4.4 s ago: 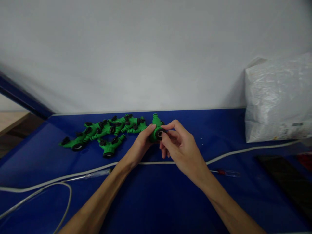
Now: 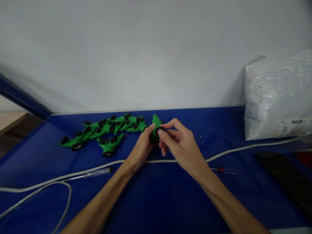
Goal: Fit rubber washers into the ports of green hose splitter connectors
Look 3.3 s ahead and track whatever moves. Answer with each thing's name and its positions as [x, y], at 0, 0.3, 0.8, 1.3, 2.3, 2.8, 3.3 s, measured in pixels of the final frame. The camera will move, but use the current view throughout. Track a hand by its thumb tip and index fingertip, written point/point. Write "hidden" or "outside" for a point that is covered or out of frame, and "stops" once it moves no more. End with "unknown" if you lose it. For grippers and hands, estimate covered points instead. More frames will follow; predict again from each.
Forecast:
green hose splitter with white washer: [156, 129] [157, 127] [162, 126] stops
right hand: [156, 132]/[163, 132] [153, 137]/[153, 125] [158, 133]/[156, 119] [165, 131]/[155, 121] [164, 130]/[154, 121] [164, 131]/[154, 122] [158, 132]/[161, 111]

